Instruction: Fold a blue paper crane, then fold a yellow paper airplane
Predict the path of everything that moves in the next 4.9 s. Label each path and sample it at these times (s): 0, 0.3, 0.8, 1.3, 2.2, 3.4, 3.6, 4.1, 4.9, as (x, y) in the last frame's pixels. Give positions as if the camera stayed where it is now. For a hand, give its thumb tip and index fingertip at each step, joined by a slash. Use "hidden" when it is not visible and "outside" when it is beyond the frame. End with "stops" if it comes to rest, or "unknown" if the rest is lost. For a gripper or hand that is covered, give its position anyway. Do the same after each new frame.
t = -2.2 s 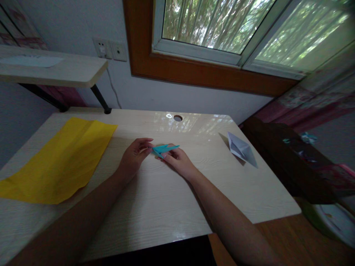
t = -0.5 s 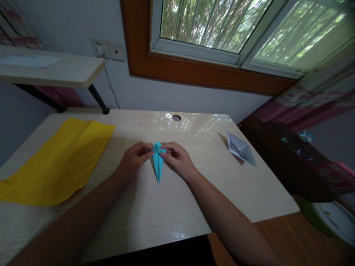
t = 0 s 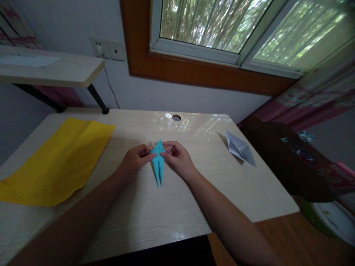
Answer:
left hand: (157, 156)/(154, 154) (157, 156)/(155, 155) (156, 153)/(151, 145) (156, 154)/(155, 148) (152, 153)/(154, 150) (153, 156)/(155, 151) (152, 155)/(151, 147) (155, 155)/(154, 155) (158, 155)/(158, 151)
right hand: (161, 155)/(162, 145) (160, 156)/(162, 146) (162, 152)/(165, 143) (161, 155)/(165, 146) (166, 154)/(163, 153) (164, 156)/(162, 155) (162, 158)/(162, 156) (165, 154)/(169, 152) (162, 153)/(163, 150)

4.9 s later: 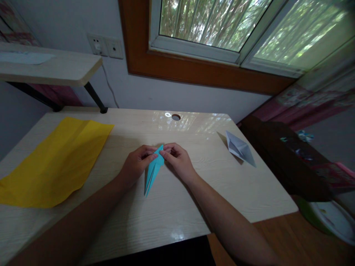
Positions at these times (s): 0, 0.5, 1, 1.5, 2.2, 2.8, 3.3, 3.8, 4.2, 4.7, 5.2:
blue folded paper crane: (156, 163) (155, 163) (155, 165) (155, 165) (152, 160) (161, 159) (160, 159) (160, 159) (159, 161) (159, 163) (160, 154)
left hand: (157, 156)/(157, 151) (156, 154)/(158, 150) (156, 156)/(161, 149) (156, 157)/(162, 150) (153, 151)/(153, 144) (154, 154)/(152, 140) (155, 154)/(153, 148) (154, 154)/(153, 148) (152, 149)/(150, 148) (150, 146)/(149, 140) (156, 155)/(151, 139)

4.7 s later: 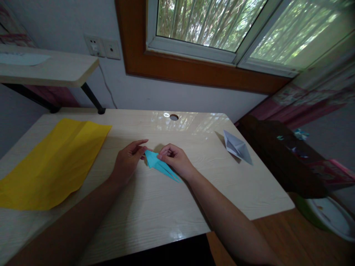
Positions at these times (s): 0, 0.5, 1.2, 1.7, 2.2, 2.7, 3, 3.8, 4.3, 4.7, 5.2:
blue folded paper crane: (157, 163) (158, 154) (155, 156) (156, 155) (157, 154) (160, 155) (158, 155) (155, 153) stops
left hand: (148, 146)/(148, 140) (154, 155)/(149, 139) (148, 149)/(151, 143) (154, 160)/(153, 142) (154, 161)/(151, 151) (155, 162)/(160, 153) (153, 158)/(157, 153) (153, 152)/(147, 146) (152, 151)/(146, 149) (150, 150)/(147, 145) (150, 148)/(147, 146)
right hand: (158, 157)/(162, 155) (162, 152)/(166, 148) (160, 153)/(158, 148) (160, 154)/(159, 146) (161, 152)/(160, 146) (164, 149)/(165, 148) (163, 150)/(165, 150) (162, 153)/(164, 153) (163, 150)/(163, 153) (157, 158)/(163, 153) (157, 158)/(162, 151)

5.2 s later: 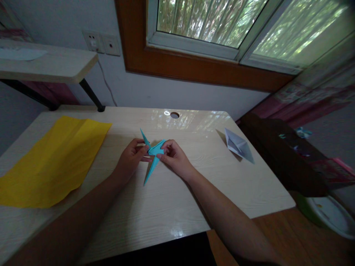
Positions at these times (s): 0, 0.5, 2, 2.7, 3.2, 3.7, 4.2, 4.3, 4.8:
left hand: (150, 146)/(147, 144) (153, 149)/(151, 143) (155, 153)/(154, 154) (153, 153)/(150, 156) (154, 154)/(149, 157) (153, 152)/(150, 156) (147, 145)/(147, 145) (145, 144)/(145, 144) (141, 140)/(141, 140)
right hand: (157, 156)/(163, 150) (160, 154)/(165, 141) (158, 154)/(162, 156) (159, 152)/(165, 157) (159, 152)/(166, 157) (155, 156)/(157, 158) (156, 156)/(159, 158) stops

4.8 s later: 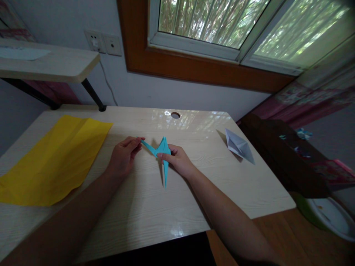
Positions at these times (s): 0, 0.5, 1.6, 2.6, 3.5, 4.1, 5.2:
blue folded paper crane: (163, 151) (163, 150) (163, 150) (163, 150) (165, 149) (159, 158) (164, 152)
left hand: (142, 139)/(142, 140) (136, 135)/(138, 136) (145, 142)/(147, 140) (153, 149)/(152, 141) (146, 142)/(144, 142) (144, 140)/(144, 139) (138, 138)/(137, 138)
right hand: (158, 156)/(161, 157) (158, 155)/(162, 157) (158, 155)/(161, 156) (158, 156)/(160, 157) (161, 153)/(167, 158) (158, 159)/(163, 162) (160, 157)/(167, 161)

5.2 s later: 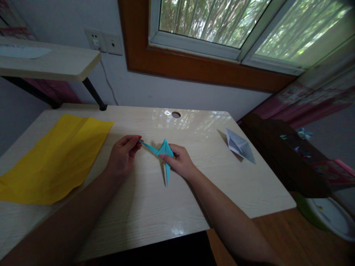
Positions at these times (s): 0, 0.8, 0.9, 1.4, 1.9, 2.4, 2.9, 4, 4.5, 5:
blue folded paper crane: (165, 151) (165, 149) (165, 149) (164, 150) (164, 150) (166, 149) (161, 149) (157, 141) (158, 140) (153, 143)
left hand: (139, 137)/(138, 137) (155, 148)/(154, 150) (155, 147)/(153, 150) (148, 143)/(149, 142) (143, 140)/(143, 138) (133, 134)/(135, 133) (155, 151)/(154, 155) (157, 151)/(134, 128) (154, 151)/(149, 133) (155, 152)/(154, 140)
right hand: (161, 156)/(168, 160) (160, 153)/(161, 156) (160, 154)/(161, 155) (159, 155)/(163, 157) (160, 156)/(164, 157) (160, 155)/(164, 156) (160, 152)/(159, 159) (163, 151)/(160, 148) (167, 143)/(164, 153) (160, 152)/(160, 149)

